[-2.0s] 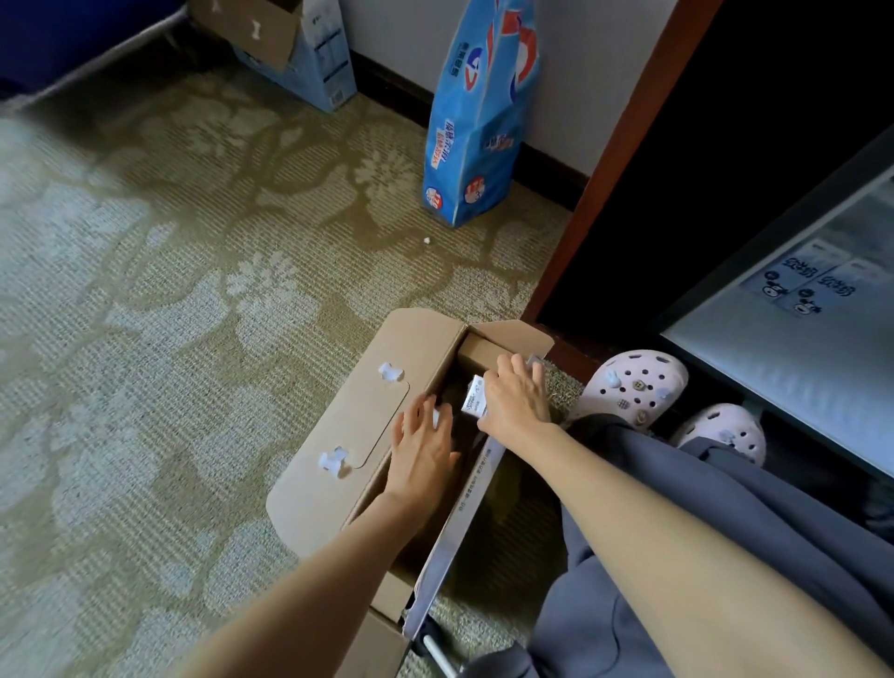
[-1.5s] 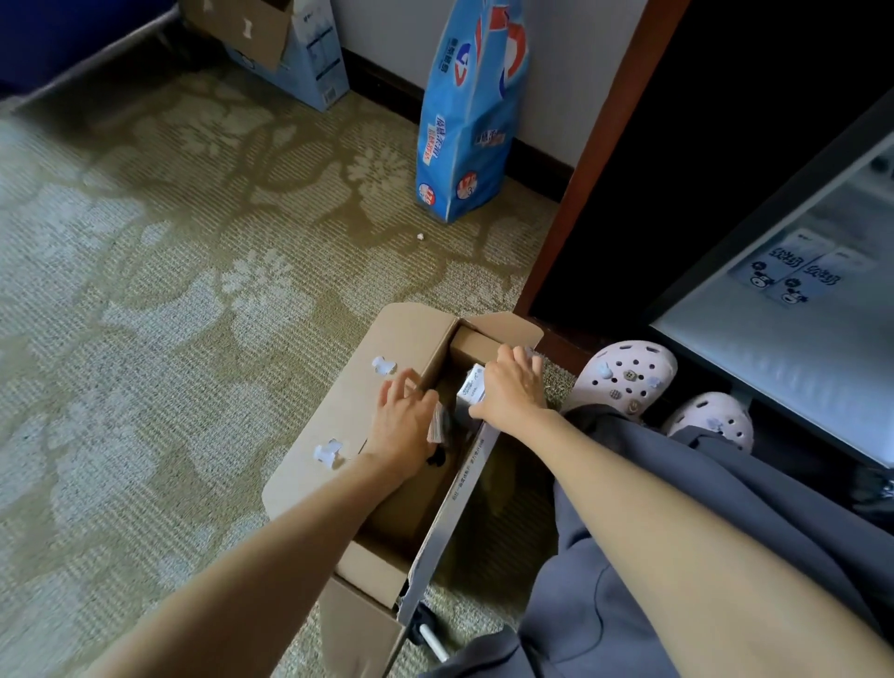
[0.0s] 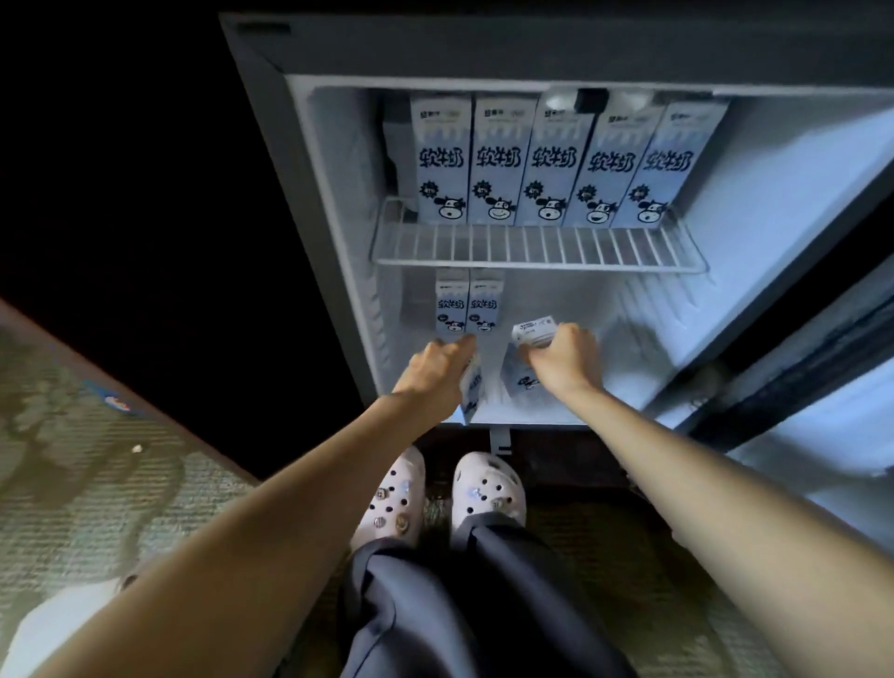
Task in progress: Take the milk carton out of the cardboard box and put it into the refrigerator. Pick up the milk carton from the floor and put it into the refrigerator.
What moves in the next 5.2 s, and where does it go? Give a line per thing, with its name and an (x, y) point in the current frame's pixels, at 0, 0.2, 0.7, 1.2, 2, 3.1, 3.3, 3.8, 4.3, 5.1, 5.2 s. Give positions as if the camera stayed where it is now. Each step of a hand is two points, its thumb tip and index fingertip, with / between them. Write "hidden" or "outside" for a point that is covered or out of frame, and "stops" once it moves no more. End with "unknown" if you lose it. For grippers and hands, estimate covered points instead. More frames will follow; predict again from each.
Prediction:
blue and white milk carton: (529, 355) (525, 344) (529, 337) (525, 302) (516, 306) stops
blue and white milk carton: (469, 387) (472, 367) (472, 352) (472, 342) (499, 337) (551, 302) stops
left hand: (439, 372)/(466, 348) (446, 355)/(472, 331) (451, 347)/(469, 332) (457, 337)/(474, 315) (486, 331)/(498, 309) (456, 324)/(468, 266) (454, 325)/(468, 266) (481, 325)/(492, 289) (867, 582)/(807, 559) outside outside
right hand: (532, 343)/(538, 348) (512, 334)/(529, 344) (508, 356)/(532, 347) (504, 321)/(527, 309) (476, 366)/(496, 336) (538, 319)/(562, 302) (535, 323)/(558, 307) (557, 347)/(568, 333) outside outside outside

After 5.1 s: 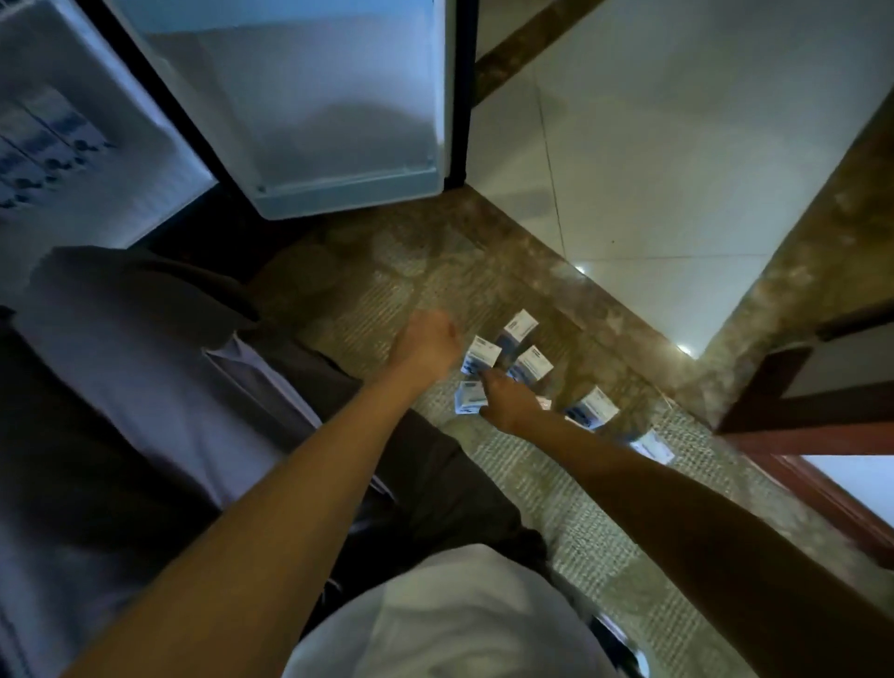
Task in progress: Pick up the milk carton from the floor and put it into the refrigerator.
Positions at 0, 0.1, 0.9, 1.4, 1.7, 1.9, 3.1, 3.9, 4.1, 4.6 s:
blue and white milk carton: (471, 397) (468, 396) (464, 349) (446, 340) (436, 338) (438, 340) outside outside outside outside
blue and white milk carton: (542, 404) (542, 404) (542, 404) (542, 404) (518, 406) (513, 405) outside outside outside outside
left hand: (446, 327)/(453, 340) (439, 342)/(446, 354) (453, 377)/(444, 334) (455, 356)/(434, 337) (452, 357)/(432, 338) (452, 359)/(432, 340) outside outside outside outside
right hand: (484, 403)/(479, 372) (484, 409)/(476, 373) (462, 355)/(467, 344) (521, 344)/(516, 351) (522, 414)/(524, 395) (517, 411)/(521, 391) outside outside outside outside

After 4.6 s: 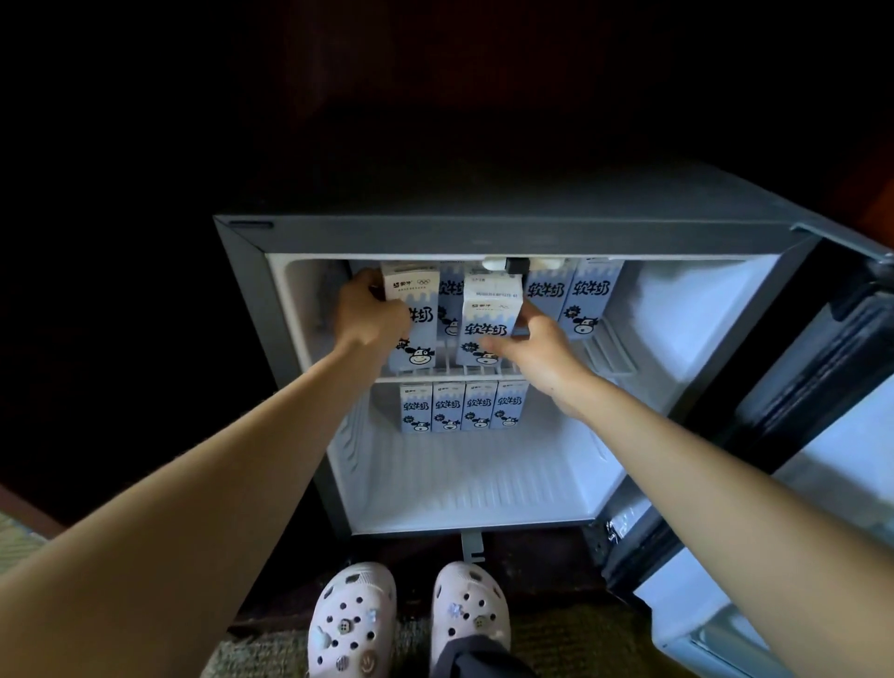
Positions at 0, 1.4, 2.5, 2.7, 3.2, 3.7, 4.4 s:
blue and white milk carton: (487, 320) (462, 316) (459, 313) stops
left hand: (394, 324)/(405, 289) (431, 363)/(398, 324) (437, 367)/(386, 308) (412, 373)/(361, 304) outside/(850, 669) unknown
right hand: (474, 333)/(486, 304) (466, 355)/(469, 317) (459, 360)/(469, 359) (483, 362)/(491, 366) outside unknown

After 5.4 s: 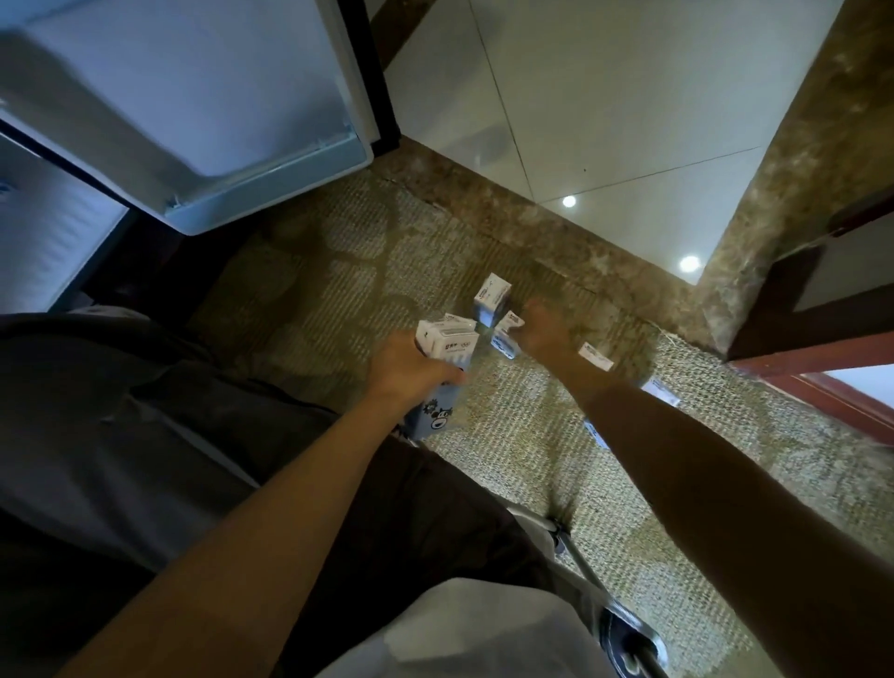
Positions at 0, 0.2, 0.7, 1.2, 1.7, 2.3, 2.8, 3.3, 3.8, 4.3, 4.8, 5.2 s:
blue and white milk carton: (440, 377) (432, 380) (420, 354) outside outside outside outside outside outside outside outside outside
blue and white milk carton: (508, 334) (503, 335) (500, 328) (178, 174) outside outside outside outside outside outside stops
left hand: (464, 373)/(447, 352) (456, 376)/(441, 356) (444, 353)/(427, 329) (77, 153)/(30, 115) outside outside outside outside outside outside outside outside
right hand: (510, 327)/(519, 321) (502, 343)/(513, 322) (496, 331)/(496, 299) (143, 156)/(139, 127) outside outside outside outside outside outside outside outside

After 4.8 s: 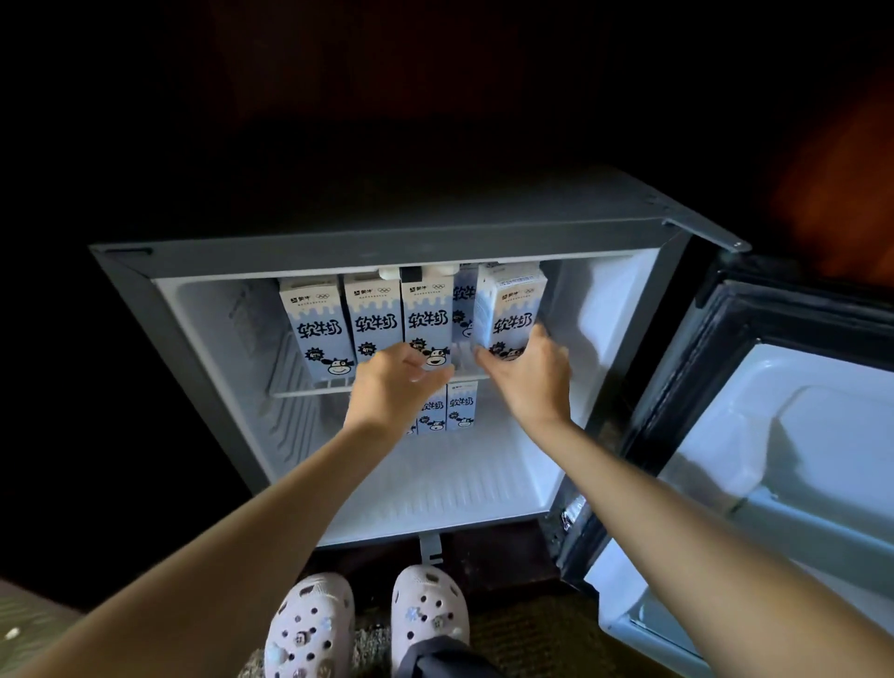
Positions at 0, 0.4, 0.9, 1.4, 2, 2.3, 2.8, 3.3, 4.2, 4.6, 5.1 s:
blue and white milk carton: (507, 312) (485, 311) (478, 314) stops
left hand: (450, 362)/(426, 353) (408, 352)/(424, 362) (415, 358)/(435, 366) (458, 387)/(462, 387) outside unknown
right hand: (470, 338)/(514, 337) (449, 330)/(491, 342) (459, 345)/(490, 342) (515, 364)/(521, 328) outside unknown

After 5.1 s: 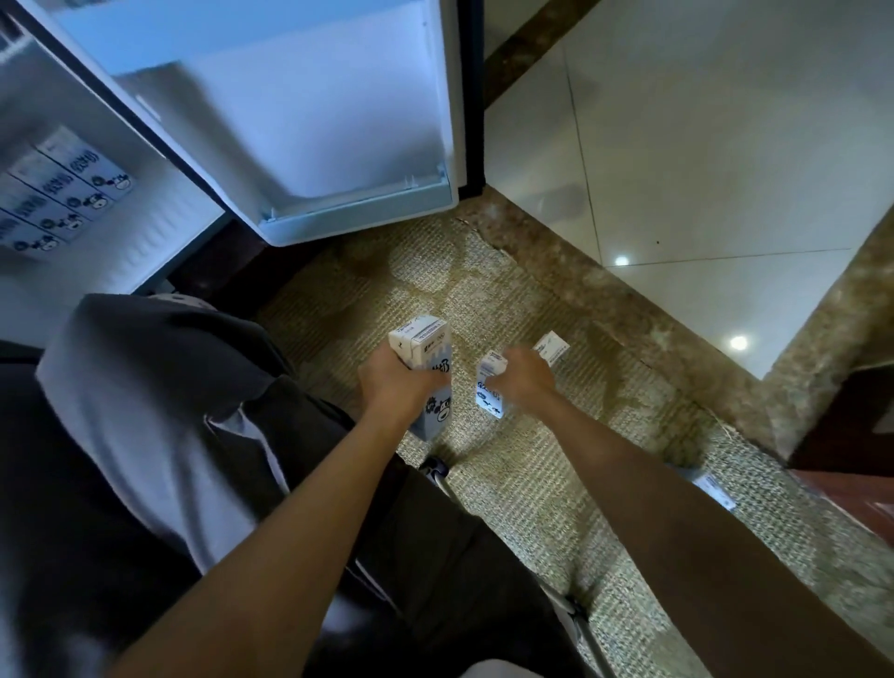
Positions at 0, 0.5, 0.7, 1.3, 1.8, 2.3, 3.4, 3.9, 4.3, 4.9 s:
blue and white milk carton: (425, 375) (248, 196) (55, 145) outside outside outside outside (39, 256) (48, 248) (22, 234)
blue and white milk carton: (490, 383) (367, 225) (210, 160) outside outside outside outside stops
left hand: (445, 376)/(421, 347) (281, 201)/(232, 166) (96, 148)/(45, 130) outside outside outside outside (51, 263)/(27, 248) (64, 259)/(34, 256) (29, 246)/(20, 232)
right hand: (486, 378)/(502, 364) (358, 214)/(371, 205) (194, 144)/(210, 131) outside outside outside (44, 167)/(27, 170) (64, 258)/(53, 254) (75, 257)/(72, 258) (49, 243)/(66, 255)

